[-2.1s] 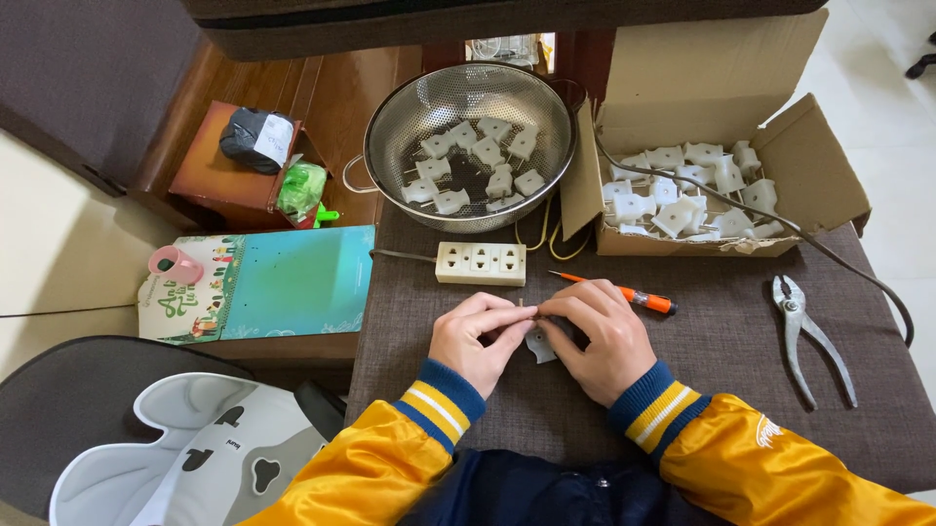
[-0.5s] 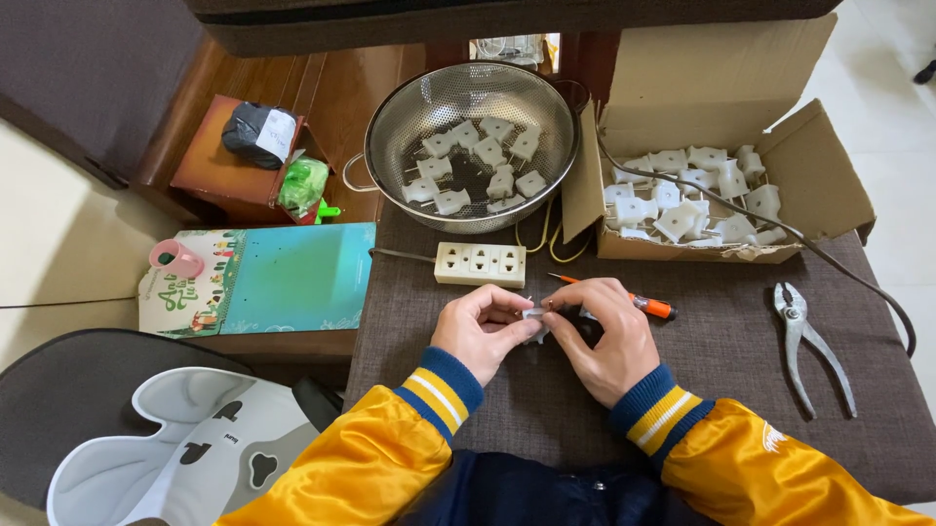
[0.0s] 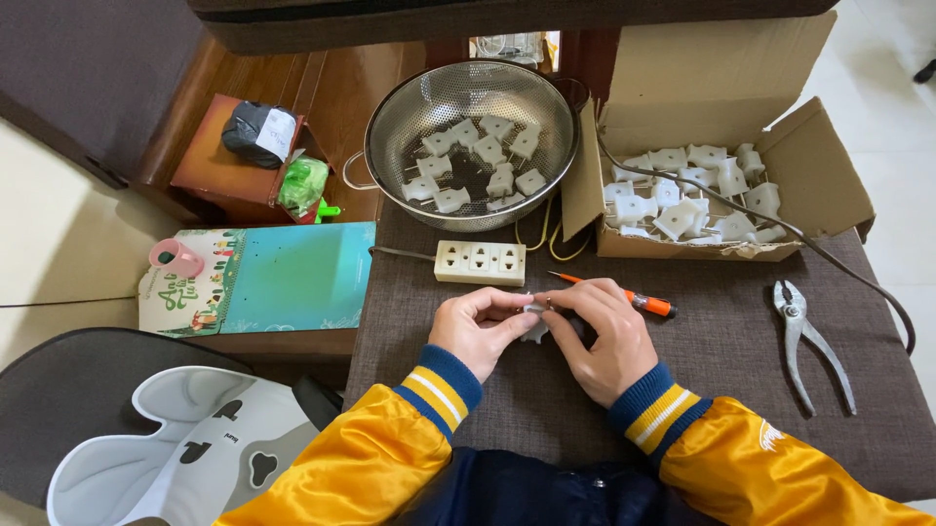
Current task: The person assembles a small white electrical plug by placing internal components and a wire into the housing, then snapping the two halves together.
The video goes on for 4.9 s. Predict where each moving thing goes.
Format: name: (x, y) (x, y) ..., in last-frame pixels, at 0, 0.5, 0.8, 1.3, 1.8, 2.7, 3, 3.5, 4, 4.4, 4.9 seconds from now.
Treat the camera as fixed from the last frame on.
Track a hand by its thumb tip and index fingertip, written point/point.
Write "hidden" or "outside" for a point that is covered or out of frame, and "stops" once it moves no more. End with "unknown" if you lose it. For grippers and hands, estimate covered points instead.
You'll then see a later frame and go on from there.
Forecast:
left hand: (537, 317)/(532, 297) (537, 314)/(530, 295) (537, 317)/(530, 298) (536, 318)/(530, 299) (535, 316)/(529, 299) (533, 314)/(530, 298) (531, 312)/(530, 297) (525, 301)/(532, 290) (530, 306)/(527, 292) stops
right hand: (545, 314)/(540, 303) (546, 311)/(543, 302) (547, 312)/(544, 301) (548, 313)/(546, 305) (546, 313)/(544, 305) (547, 317)/(539, 291) (549, 315)/(535, 279) (551, 313)/(540, 281) (554, 314)/(542, 287) stops

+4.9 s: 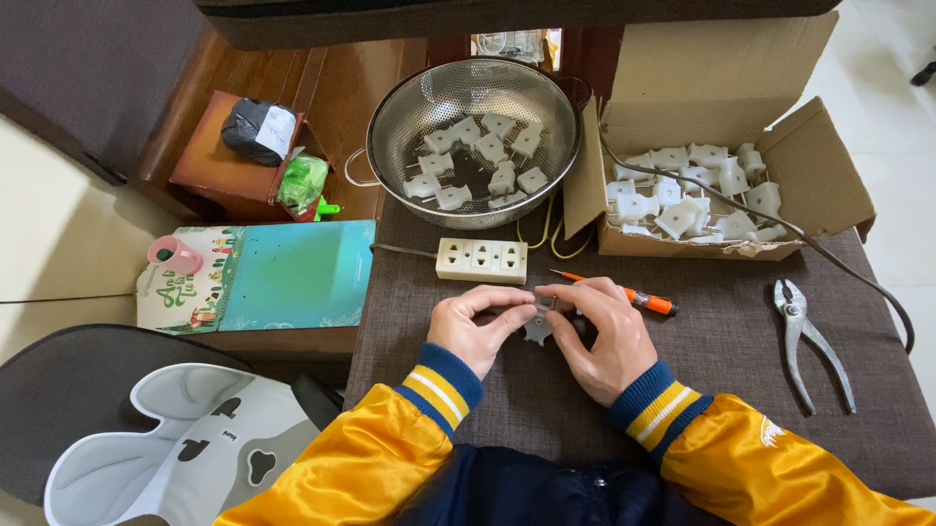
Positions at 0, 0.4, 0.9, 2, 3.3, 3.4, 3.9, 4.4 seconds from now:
left hand: (534, 307)/(531, 296) (533, 306)/(530, 296) (533, 305)/(532, 295) (535, 314)/(535, 290) (545, 325)/(539, 293) stops
right hand: (551, 316)/(540, 289) (552, 315)/(540, 289) (550, 316)/(536, 282) (555, 314)/(541, 284) (559, 314)/(543, 289) (555, 315)/(543, 292) (549, 314)/(546, 310) (550, 313)/(546, 311)

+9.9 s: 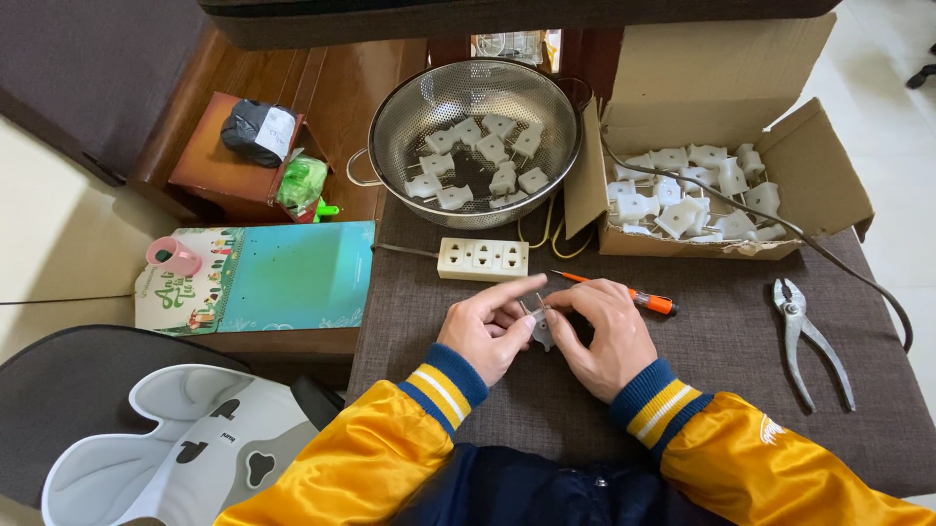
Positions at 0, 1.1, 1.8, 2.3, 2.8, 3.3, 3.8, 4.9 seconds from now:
white plug housing half with metal pins: (541, 329) (545, 324) (548, 321) (547, 320) (538, 296) (536, 294) (537, 295) (542, 303)
white plug cover half: hidden hidden (586, 309) (586, 309) (592, 297) (608, 296) (626, 294) (577, 300)
orange screwdriver: (627, 294) (627, 294) (627, 294) (627, 294) (624, 286) (621, 278) (619, 276) (629, 278)
left hand: (529, 320)/(541, 283) (537, 320)/(541, 298) (539, 317)/(540, 308) (538, 314)/(538, 308) (526, 293)/(525, 290) (523, 290)/(523, 289) (524, 291)/(525, 289) (530, 299)/(528, 298)
right hand: (550, 316)/(547, 310) (555, 314)/(552, 311) (559, 309)/(553, 304) (558, 309)/(552, 299) (583, 299)/(581, 278) (593, 300)/(596, 288) (628, 298)/(629, 274) (570, 306)/(573, 274)

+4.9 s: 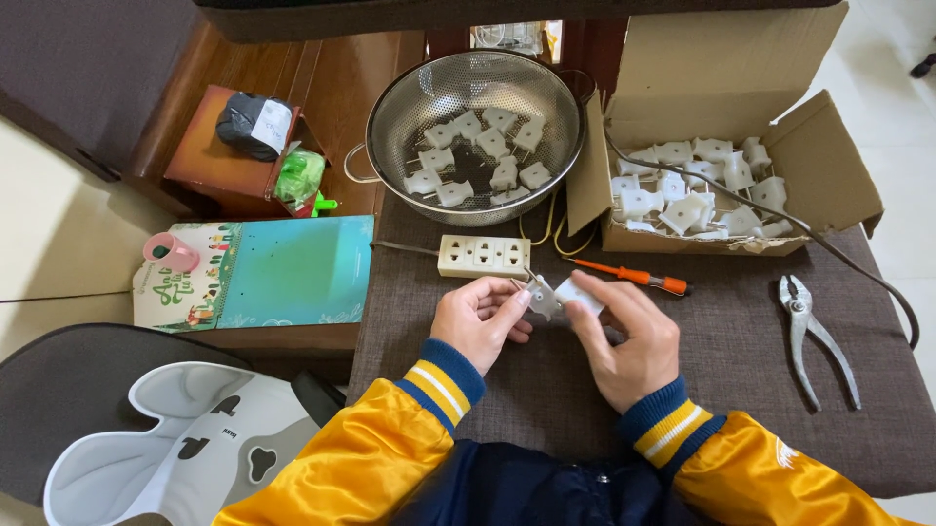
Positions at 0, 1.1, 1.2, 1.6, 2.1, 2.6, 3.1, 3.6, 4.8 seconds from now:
white plug cover half: (579, 297) (556, 303) stops
left hand: (531, 295)/(529, 293) (534, 306)/(534, 302) (535, 307)/(535, 302) (531, 305)/(533, 300) (547, 313)/(535, 305) (533, 301)/(537, 296) stops
right hand: (572, 302)/(575, 270) (546, 318)/(557, 287) (546, 318)/(558, 287) (546, 318)/(560, 289) stops

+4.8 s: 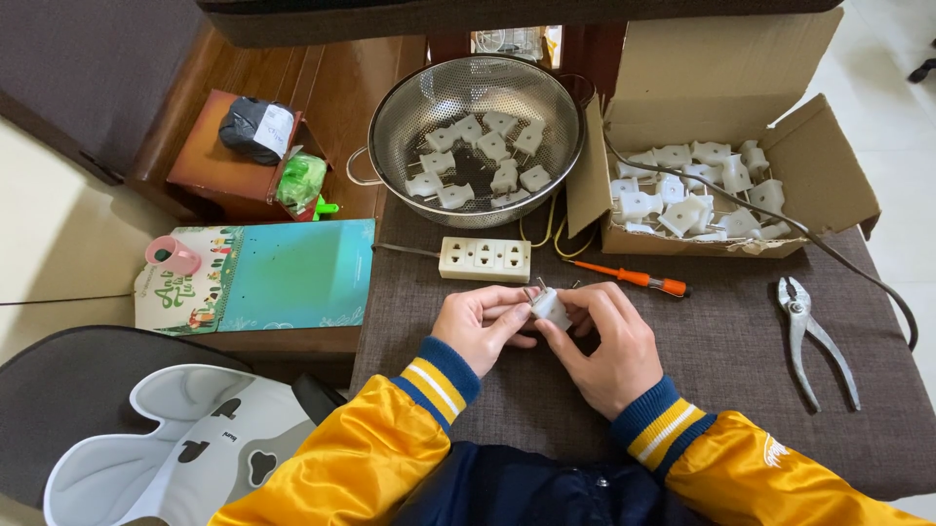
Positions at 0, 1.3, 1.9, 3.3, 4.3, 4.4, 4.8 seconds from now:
white plug housing half with metal pins: (548, 308) (545, 303) (544, 302) (513, 300) (534, 312) stops
white plug cover half: (551, 308) (546, 303) (545, 302) (516, 300) (534, 310) stops
left hand: (528, 309)/(538, 293) (530, 298)/(531, 285) (525, 299)/(533, 287) (514, 293)/(523, 270) (537, 328)/(541, 291) stops
right hand: (543, 324)/(560, 298) (547, 322)/(555, 287) (545, 324)/(556, 289) (563, 312)/(565, 313) (550, 319)/(548, 315) stops

